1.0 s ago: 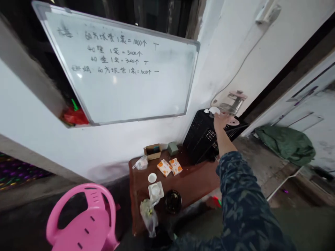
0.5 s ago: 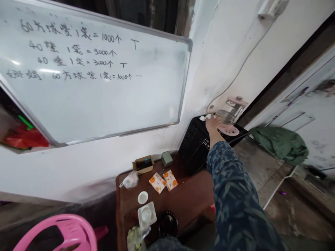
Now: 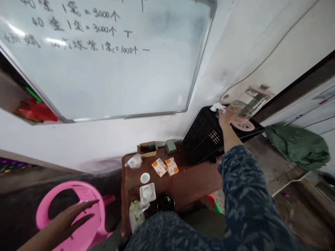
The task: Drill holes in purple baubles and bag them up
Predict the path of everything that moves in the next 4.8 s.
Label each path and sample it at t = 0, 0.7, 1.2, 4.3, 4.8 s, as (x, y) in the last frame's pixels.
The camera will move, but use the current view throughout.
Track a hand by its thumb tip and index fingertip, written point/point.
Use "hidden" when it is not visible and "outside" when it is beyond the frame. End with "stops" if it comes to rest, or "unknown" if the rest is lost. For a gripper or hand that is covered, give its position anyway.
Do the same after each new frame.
clear plastic cup: hidden (123, 191) (106, 195) (124, 152) (171, 131)
white paper tissue: (201, 124) (126, 179) (185, 149) (231, 130) (231, 130)
glass kettle with pink lid and handle: (252, 101) (252, 101) (252, 101) (270, 88) (212, 122)
left hand: (92, 218)/(102, 202) (130, 195)/(126, 182) (107, 210)/(114, 187) (134, 157)/(125, 151) (176, 141)/(167, 131)

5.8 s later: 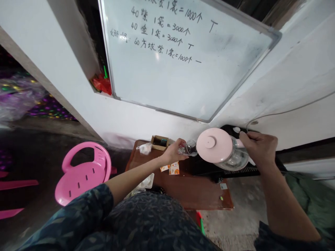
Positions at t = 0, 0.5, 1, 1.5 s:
clear plastic cup: (188, 148) (188, 156) stops
glass kettle with pink lid and handle: (221, 149) (222, 155) (221, 158) (221, 159)
left hand: (188, 158)/(185, 145) (187, 164)/(186, 152) (189, 167)/(186, 154) (189, 167)/(186, 154)
right hand: (239, 133)/(250, 144) (241, 139)/(248, 152) (240, 142)/(244, 154) (239, 144)/(243, 156)

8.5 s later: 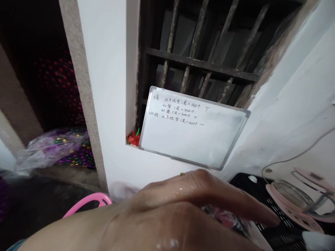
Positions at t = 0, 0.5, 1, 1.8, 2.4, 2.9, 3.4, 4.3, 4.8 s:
clear plastic cup: hidden hidden outside (196, 220) (194, 234) hidden hidden (209, 235) hidden
white paper tissue: hidden hidden (265, 237) (212, 232) (218, 225) (202, 220) (205, 234) (218, 236) (262, 188)

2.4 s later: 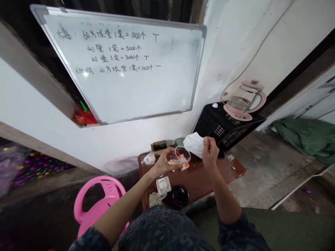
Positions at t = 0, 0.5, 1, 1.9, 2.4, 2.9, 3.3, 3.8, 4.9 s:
clear plastic cup: (180, 157) hidden hidden (190, 152) hidden hidden hidden hidden hidden
white paper tissue: (194, 144) (182, 146) (185, 153) (196, 150) (224, 108) (217, 109) (217, 108) (219, 109) hidden
right hand: (204, 140)/(200, 141) (180, 164)/(175, 157) (180, 166)/(172, 161) (194, 145)/(195, 134) (224, 103)/(229, 101) (218, 106)/(222, 102) (217, 104)/(221, 103) (214, 106)/(222, 100) (166, 187)/(165, 189)

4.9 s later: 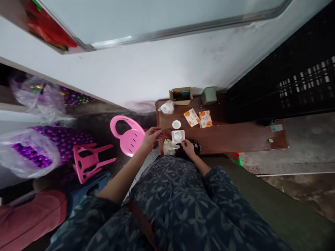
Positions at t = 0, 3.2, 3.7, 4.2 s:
left hand: (162, 132)/(160, 131) outside unknown

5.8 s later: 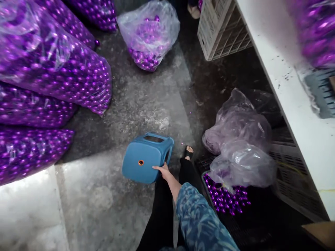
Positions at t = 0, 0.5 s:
blue plastic stool: (147, 159) (175, 114)
right hand: (153, 167)/(160, 161) (186, 125)/(189, 127)

